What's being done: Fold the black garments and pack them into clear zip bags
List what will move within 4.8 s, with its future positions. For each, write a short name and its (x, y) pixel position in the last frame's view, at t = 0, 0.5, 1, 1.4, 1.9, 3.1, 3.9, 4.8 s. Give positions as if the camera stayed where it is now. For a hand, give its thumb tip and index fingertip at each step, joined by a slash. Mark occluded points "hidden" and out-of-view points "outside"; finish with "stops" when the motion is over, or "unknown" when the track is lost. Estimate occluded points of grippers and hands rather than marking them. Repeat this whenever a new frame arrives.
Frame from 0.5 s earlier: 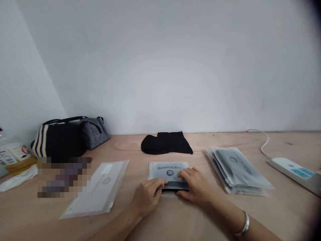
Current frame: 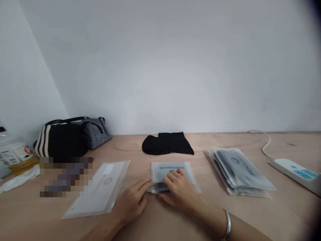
frosted zip bag with logo: (173, 176) (173, 176) (175, 179) (174, 177) (174, 179) (238, 162) stops
black garment: (172, 179) (173, 179) (175, 182) (174, 180) (174, 179) (238, 163) (235, 161) (235, 161)
black garment: (168, 144) (168, 144) (168, 144) (168, 144) (168, 144) (168, 144) (167, 144) (168, 181)
left hand: (145, 195)/(156, 184) (149, 192)/(155, 193) (153, 195)/(158, 181) (171, 191)/(172, 172) (153, 169)/(160, 167) (153, 170)/(156, 168) (158, 161)/(156, 159) (160, 197)/(161, 176)
right hand: (161, 196)/(165, 186) (163, 193)/(164, 196) (195, 202)/(192, 188) unknown

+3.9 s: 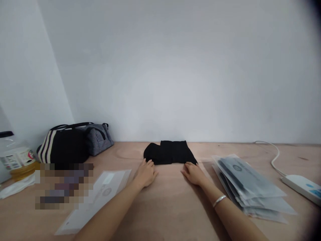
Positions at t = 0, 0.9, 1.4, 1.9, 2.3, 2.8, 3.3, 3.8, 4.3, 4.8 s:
black garment: (170, 153) (171, 196) (171, 198) (173, 218) (173, 192) (172, 190) (173, 190) (185, 188) (179, 188) (170, 186)
left hand: (160, 171)/(159, 169) (163, 214)/(163, 189) (143, 233)/(146, 226) (133, 229)/(133, 237) (144, 177)/(150, 179) (161, 185)/(159, 175) (138, 192)/(141, 179) (176, 186)/(178, 177) (164, 222)/(149, 183) (161, 226)/(147, 184)
right hand: (183, 170)/(185, 167) (183, 204)/(182, 182) outside/(202, 225) outside (201, 177)/(196, 175) (180, 196)/(180, 181) (157, 197)/(158, 181) (197, 184)/(198, 173) (196, 175)/(196, 166) (157, 193)/(162, 182)

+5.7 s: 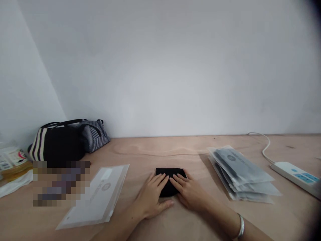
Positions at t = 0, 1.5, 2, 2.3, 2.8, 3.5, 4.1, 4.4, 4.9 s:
black garment: (170, 181) (183, 183) (185, 175) (180, 181) (179, 185) (174, 197) (170, 195) stops
frosted zip bag with logo: (98, 196) (106, 193) (155, 188) (155, 187) (154, 186) (160, 177) (164, 176) (164, 177) (165, 179)
left hand: (172, 206)/(170, 178) (127, 182)/(125, 187) (166, 179)/(166, 183) (165, 180)/(166, 184) (168, 176)/(169, 182) (167, 211)/(172, 189) (164, 206)/(173, 188) (163, 203)/(172, 189) (164, 207)/(174, 194)
right hand: (177, 196)/(169, 179) (184, 209)/(175, 178) (180, 181)/(177, 167) (174, 184)/(168, 176) (167, 190)/(163, 180) (186, 215)/(175, 186) (180, 201)/(174, 187) (183, 208)/(174, 188) (184, 210)/(175, 193)

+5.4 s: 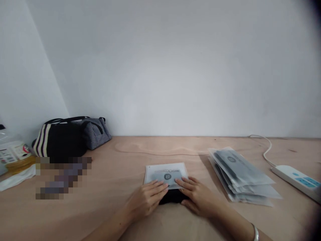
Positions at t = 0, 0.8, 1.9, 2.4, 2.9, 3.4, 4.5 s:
black garment: (171, 189) (166, 185) (168, 184) (168, 185) (169, 184) (207, 152) (238, 165)
frosted zip bag with logo: (167, 177) (166, 183) (168, 183) (168, 184) (168, 183) (207, 152) (239, 165)
left hand: (160, 199)/(170, 191) (147, 204)/(153, 193) (159, 193)/(164, 178) (165, 190)/(167, 173) (145, 170)/(149, 168) (147, 171)/(151, 170) unknown
right hand: (183, 204)/(176, 190) (169, 204)/(171, 196) (178, 199)/(174, 178) (169, 203)/(165, 172) (174, 201)/(157, 192) (199, 160)/(187, 147) unknown

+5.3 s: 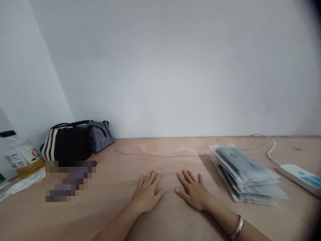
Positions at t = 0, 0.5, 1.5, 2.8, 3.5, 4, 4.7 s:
black garment: (242, 165) (242, 164) (148, 200) (149, 197) (148, 197) (170, 183) (194, 168)
frosted zip bag with logo: (243, 165) (243, 164) (148, 200) (151, 195) (148, 194) (148, 196) (117, 191)
right hand: (177, 191)/(177, 174) (222, 156)/(220, 149) (172, 175)/(170, 176) (170, 202)/(168, 208) (160, 176)/(160, 179) unknown

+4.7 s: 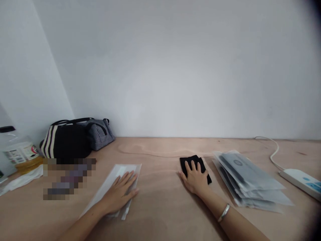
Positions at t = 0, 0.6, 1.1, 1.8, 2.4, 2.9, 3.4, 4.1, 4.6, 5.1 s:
black garment: (195, 169) (192, 168) (186, 170) (183, 169) (173, 169) (172, 167) (172, 166) (176, 188) (176, 189) (178, 190)
left hand: (138, 189)/(138, 175) (166, 200)/(161, 181) (164, 200)/(154, 176) (177, 182)/(167, 164) (162, 177)/(157, 163) (158, 159)/(156, 155) (154, 153)/(155, 153) (165, 191)/(167, 178) unknown
right hand: (181, 171)/(186, 162) (198, 167)/(198, 158) (169, 166)/(168, 162) (190, 170)/(188, 163) (189, 169)/(187, 162) (191, 161)/(183, 156) (192, 158)/(190, 158) (184, 186)/(185, 176) (182, 188)/(182, 174) unknown

